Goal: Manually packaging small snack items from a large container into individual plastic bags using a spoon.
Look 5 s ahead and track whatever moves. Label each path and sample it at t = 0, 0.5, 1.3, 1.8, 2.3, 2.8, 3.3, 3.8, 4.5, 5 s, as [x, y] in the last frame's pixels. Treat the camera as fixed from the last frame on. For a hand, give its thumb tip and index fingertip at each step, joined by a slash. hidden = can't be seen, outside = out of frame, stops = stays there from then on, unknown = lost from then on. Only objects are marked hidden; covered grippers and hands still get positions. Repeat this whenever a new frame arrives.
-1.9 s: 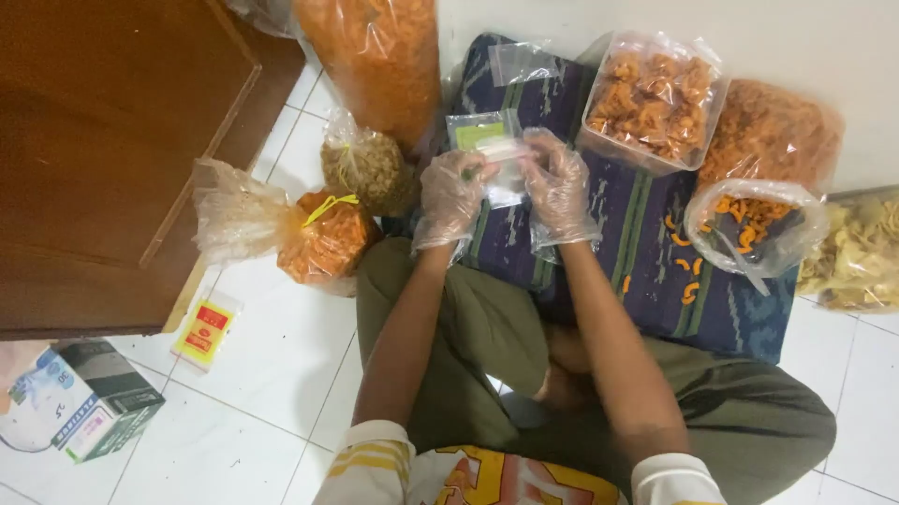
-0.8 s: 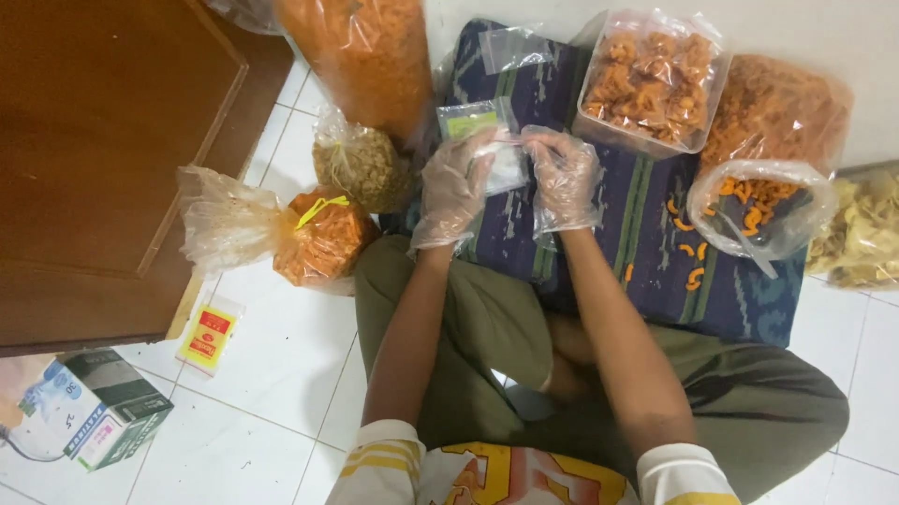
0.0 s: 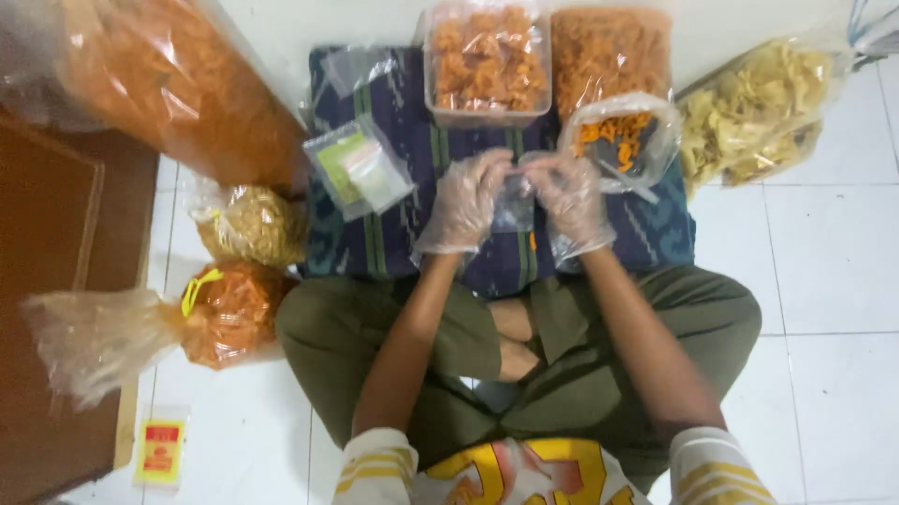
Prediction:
left hand: [499, 163]/[511, 152] [501, 165]/[508, 163] [517, 168]/[514, 169] [520, 172]/[519, 171] stops
right hand: [518, 168]/[518, 162] [520, 170]/[530, 164] [533, 167]/[540, 164] [523, 173]/[531, 180] [524, 171]/[532, 181] [528, 175]/[536, 185] [527, 173]/[525, 183] [526, 173]/[521, 178] stops

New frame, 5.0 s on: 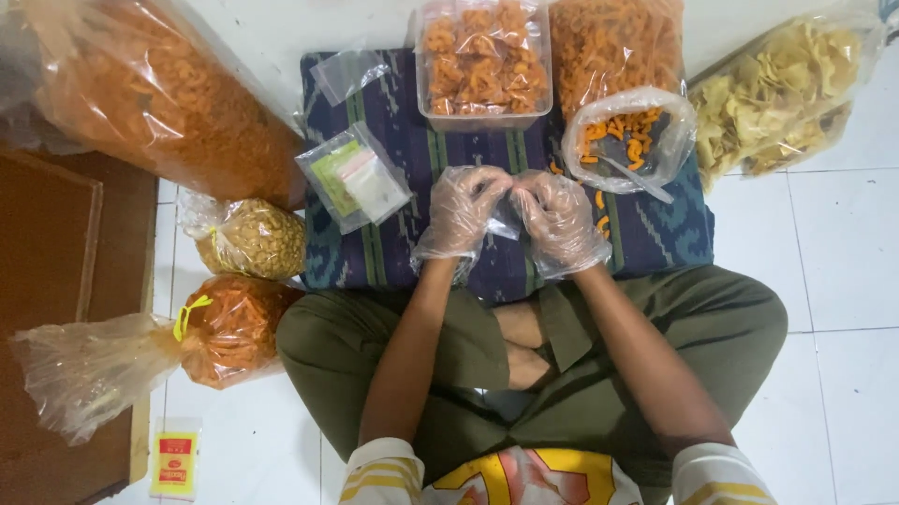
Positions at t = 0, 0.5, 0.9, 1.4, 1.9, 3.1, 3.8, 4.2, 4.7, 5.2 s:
right hand: [515, 182]/[508, 186] [521, 178]/[522, 171] [520, 175]/[518, 172] [526, 173]/[524, 177] [518, 180]/[520, 184] [518, 185]/[518, 184] [525, 181]/[524, 183] [526, 177]/[531, 163] [523, 176]/[526, 174] [529, 175]/[528, 180]

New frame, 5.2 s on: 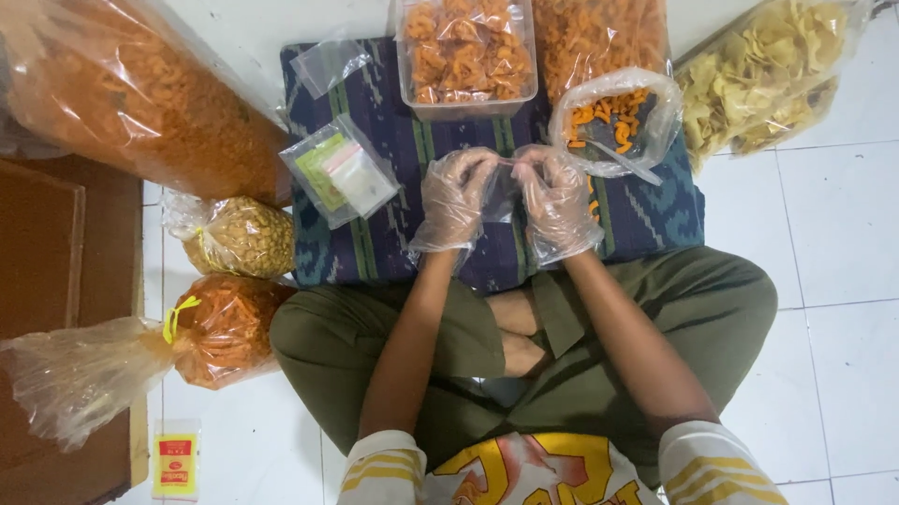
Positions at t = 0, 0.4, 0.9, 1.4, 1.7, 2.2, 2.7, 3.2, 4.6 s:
small clear zip bag: [501, 192] [501, 200] [500, 205] [501, 198] [504, 189] [499, 198] [503, 203] [502, 199] [497, 211]
left hand: [498, 157]/[498, 157] [506, 164]/[499, 164] [508, 167]/[500, 176] [512, 168]/[502, 170] [498, 155]/[499, 154] [501, 161]/[497, 161] [504, 169]/[501, 170] [506, 167]/[504, 167] [493, 169]/[500, 175]
right hand: [517, 161]/[517, 166] [507, 173]/[510, 175] [504, 179]/[505, 177] [512, 168]/[515, 151] [525, 162]/[527, 157] [506, 167]/[510, 168] [502, 171]/[501, 179] [508, 163]/[504, 174] [504, 187]/[508, 184]

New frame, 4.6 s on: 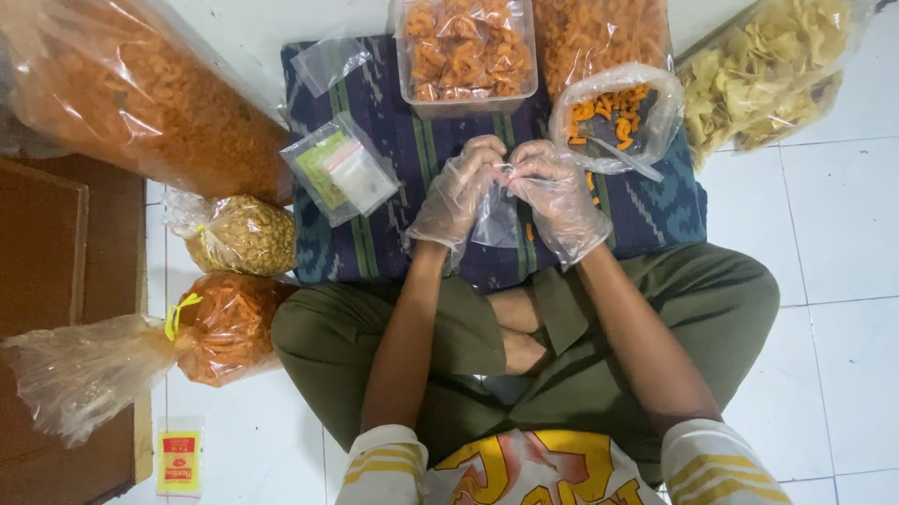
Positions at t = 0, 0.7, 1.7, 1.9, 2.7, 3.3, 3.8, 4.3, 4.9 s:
small clear zip bag: [496, 208] [489, 196] [502, 181] [500, 176] [502, 176] [490, 168] [523, 159] [541, 143] [538, 148]
metal spoon: [627, 159] [627, 159] [627, 159] [627, 159] [627, 159] [627, 159] [654, 132] [639, 123] [637, 127]
left hand: [491, 166]/[499, 171] [482, 143]/[486, 150] [502, 179]/[504, 171] [507, 186]/[506, 154] [508, 185]/[509, 141] [507, 172]/[493, 136] [544, 169]/[529, 130] [558, 160]/[540, 114] [567, 165]/[549, 121]
right hand: [503, 184]/[507, 180] [501, 184]/[504, 182] [515, 171]/[511, 171] [509, 168]/[506, 168] [512, 174]/[510, 173] [657, 119]/[685, 112] [679, 136]/[696, 133] [662, 116]/[657, 104] [654, 121]/[656, 111]

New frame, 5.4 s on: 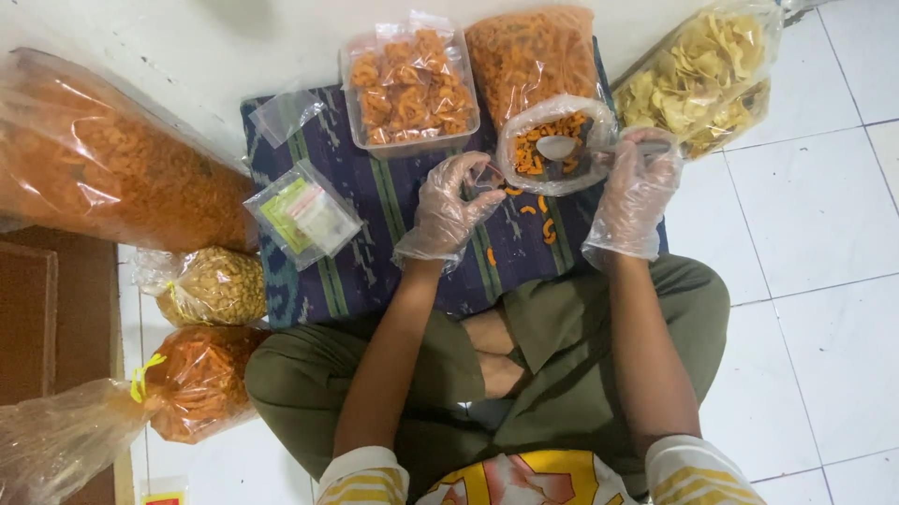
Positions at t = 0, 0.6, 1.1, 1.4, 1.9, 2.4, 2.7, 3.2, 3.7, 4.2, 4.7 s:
metal spoon: [597, 150] [577, 153] [601, 148] [593, 157] [600, 151] [585, 157] [600, 152] [580, 161] [583, 161] [591, 154] [553, 174]
right hand: [617, 144]/[621, 138] [584, 142]/[596, 140] [622, 141]/[636, 137] [620, 151]/[629, 146] [626, 142]/[618, 144] [610, 144]/[621, 141] [631, 143]/[644, 138] [599, 154]/[594, 156] [605, 153]/[614, 148] [616, 147]/[630, 139] [580, 162]/[575, 166]

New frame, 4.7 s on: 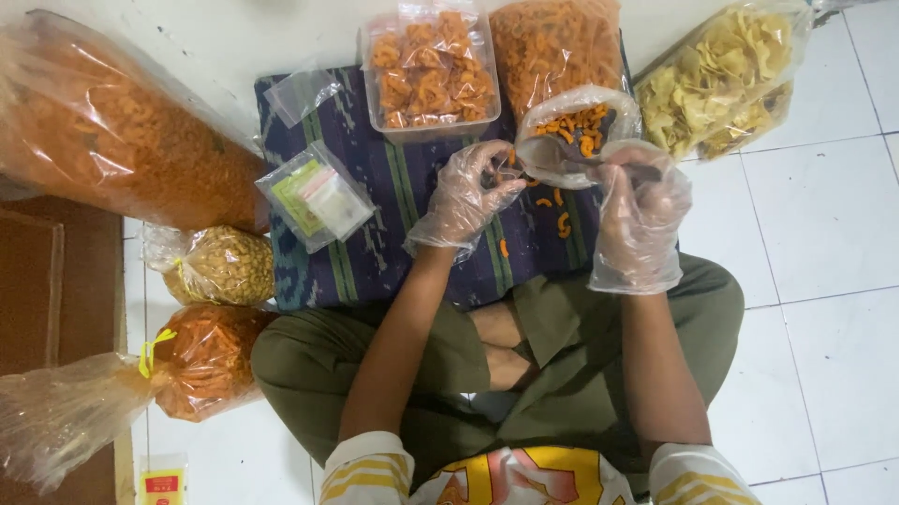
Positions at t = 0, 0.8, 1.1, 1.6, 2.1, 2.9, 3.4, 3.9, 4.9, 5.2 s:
metal spoon: [583, 163] [603, 148] [607, 148] [629, 150] [591, 163] [592, 157] [602, 156] [596, 162] [600, 153] [617, 150]
right hand: [611, 153]/[606, 156] [633, 141]/[642, 137] [631, 145]/[651, 144] [653, 143]/[685, 140] [623, 155]/[621, 157] [620, 154]/[624, 150] [625, 151]/[649, 147] [622, 156]/[645, 158] [624, 150]/[638, 146] [654, 142]/[663, 147]

